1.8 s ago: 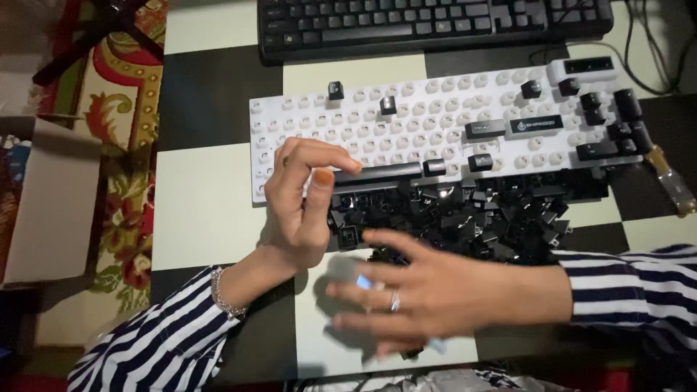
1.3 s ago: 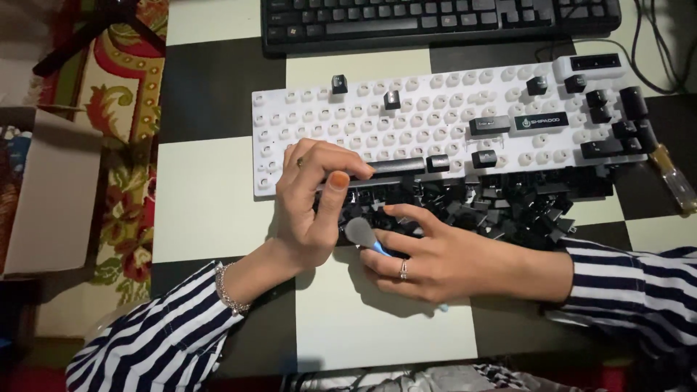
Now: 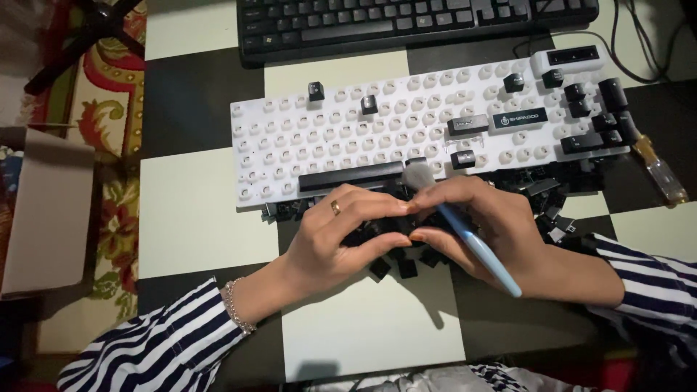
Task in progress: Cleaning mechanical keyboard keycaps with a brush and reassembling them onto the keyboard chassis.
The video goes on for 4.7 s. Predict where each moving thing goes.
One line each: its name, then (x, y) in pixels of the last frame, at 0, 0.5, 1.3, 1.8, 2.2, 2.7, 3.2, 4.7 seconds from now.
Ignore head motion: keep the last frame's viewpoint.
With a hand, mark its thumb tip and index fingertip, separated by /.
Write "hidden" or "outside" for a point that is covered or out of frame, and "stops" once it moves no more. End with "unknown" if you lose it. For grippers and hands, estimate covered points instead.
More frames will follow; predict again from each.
blue-handled makeup brush: (462, 230) (447, 315) (444, 278) (440, 301) (448, 300) (447, 285) (448, 302) (447, 289)
black keycap: (413, 221) (395, 212) (402, 223) (400, 226) (398, 228) (398, 225) (400, 221) (401, 229)
left hand: (404, 249)/(400, 211) (388, 227)/(393, 206) (389, 234)/(405, 215) stops
right hand: (422, 237)/(423, 201) (436, 342)/(413, 335) (423, 291)/(405, 280) (430, 304)/(410, 289) (423, 304)/(411, 289) (426, 295)/(407, 286) (429, 305)/(406, 293) (432, 300)/(409, 290)

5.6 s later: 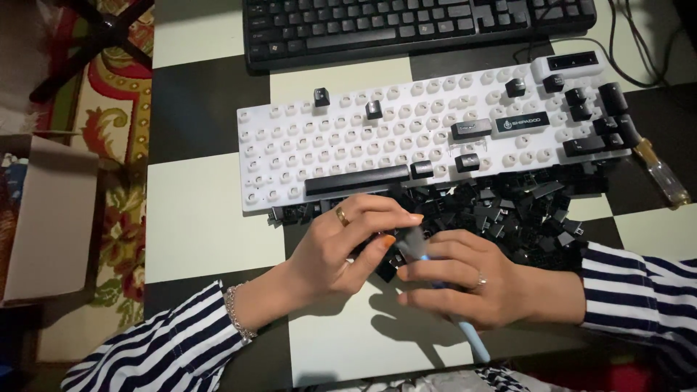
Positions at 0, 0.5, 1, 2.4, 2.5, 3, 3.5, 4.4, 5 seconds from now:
black keycap: (400, 232) (400, 233) (404, 248) (405, 231) stops
left hand: (384, 238)/(409, 220) (394, 243)/(400, 222) (406, 266)/(406, 237) (397, 243)/(414, 214) (399, 247)/(416, 221) (399, 252)/(399, 220) (401, 251)/(393, 220) (401, 249)/(397, 220) (402, 250)/(400, 219)

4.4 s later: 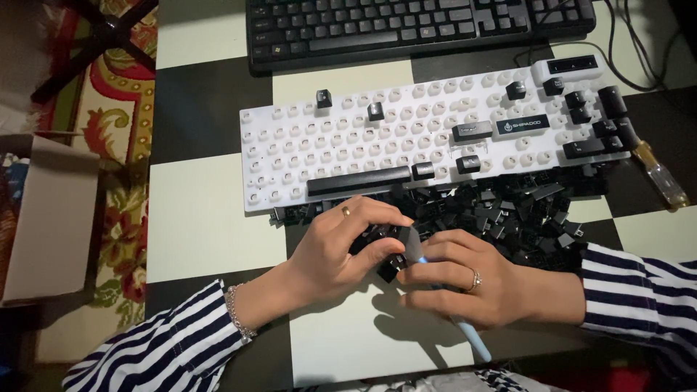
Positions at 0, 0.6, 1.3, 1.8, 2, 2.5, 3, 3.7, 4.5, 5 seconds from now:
blue-handled makeup brush: (445, 294) (445, 294) (445, 294) (449, 294) (448, 292) (442, 289) (441, 295) (445, 294) (376, 247) (372, 250)
black keycap: (402, 234) (403, 234) (403, 232) (404, 233) (402, 231) (392, 233) (389, 232) (381, 210) (271, 157) (268, 159)
left hand: (402, 250)/(398, 221) (403, 251)/(401, 220) (402, 250)/(404, 220) (403, 251)/(403, 218) (402, 247)/(401, 217) (396, 241)/(411, 219) (387, 239)/(408, 218) (375, 225)/(378, 198) (265, 171)/(259, 151) (258, 170)/(257, 148)
right hand: (430, 302)/(408, 292) (429, 303)/(407, 293) (429, 310)/(406, 293) (433, 306)/(407, 292) (422, 299)/(408, 295) (421, 305)/(403, 297) (426, 305)/(404, 295) (424, 299)/(403, 292) (351, 263)/(335, 248) (350, 263)/(330, 248)

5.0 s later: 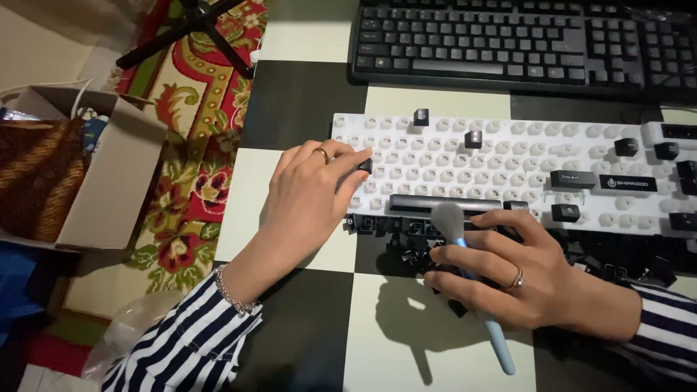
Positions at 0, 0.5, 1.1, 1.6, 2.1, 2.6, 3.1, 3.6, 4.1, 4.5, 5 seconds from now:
blue-handled makeup brush: (476, 286) (476, 288) (494, 311) (517, 344) (491, 386) (526, 378) (506, 344) (505, 354) (515, 342) (515, 342) (516, 335)
black keycap: hidden hidden hidden hidden hidden (481, 266) (465, 273) (470, 273) stops
left hand: (364, 178)/(366, 155) (365, 181)/(366, 145) (389, 245)/(394, 228) (418, 246)/(433, 209) (465, 258)/(474, 235) (474, 275)/(478, 255) (465, 285)/(473, 260) (460, 277)/(477, 263) stops
right hand: (445, 292)/(430, 273) (442, 289)/(430, 273) (470, 299)/(447, 290) (492, 336)/(471, 324) outside outside/(499, 382) (495, 373)/(474, 342) (488, 365)/(475, 343) (495, 358)/(478, 333) (488, 350)/(479, 332) (489, 342)/(478, 330)

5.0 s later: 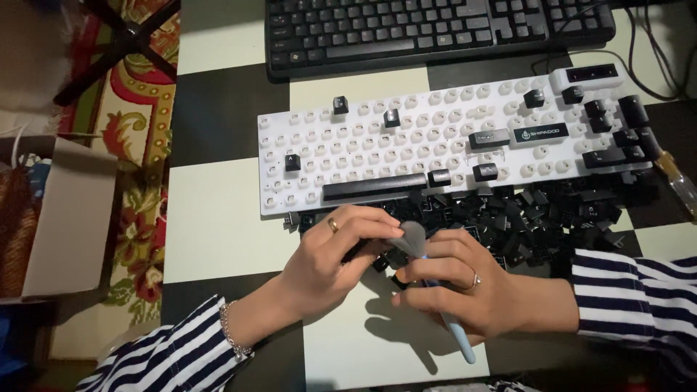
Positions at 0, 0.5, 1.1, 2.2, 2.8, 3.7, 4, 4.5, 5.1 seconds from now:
blue-handled makeup brush: (438, 292) (438, 293) (442, 301) (441, 296) (441, 305) (443, 306) (440, 292) (442, 299) (446, 304)

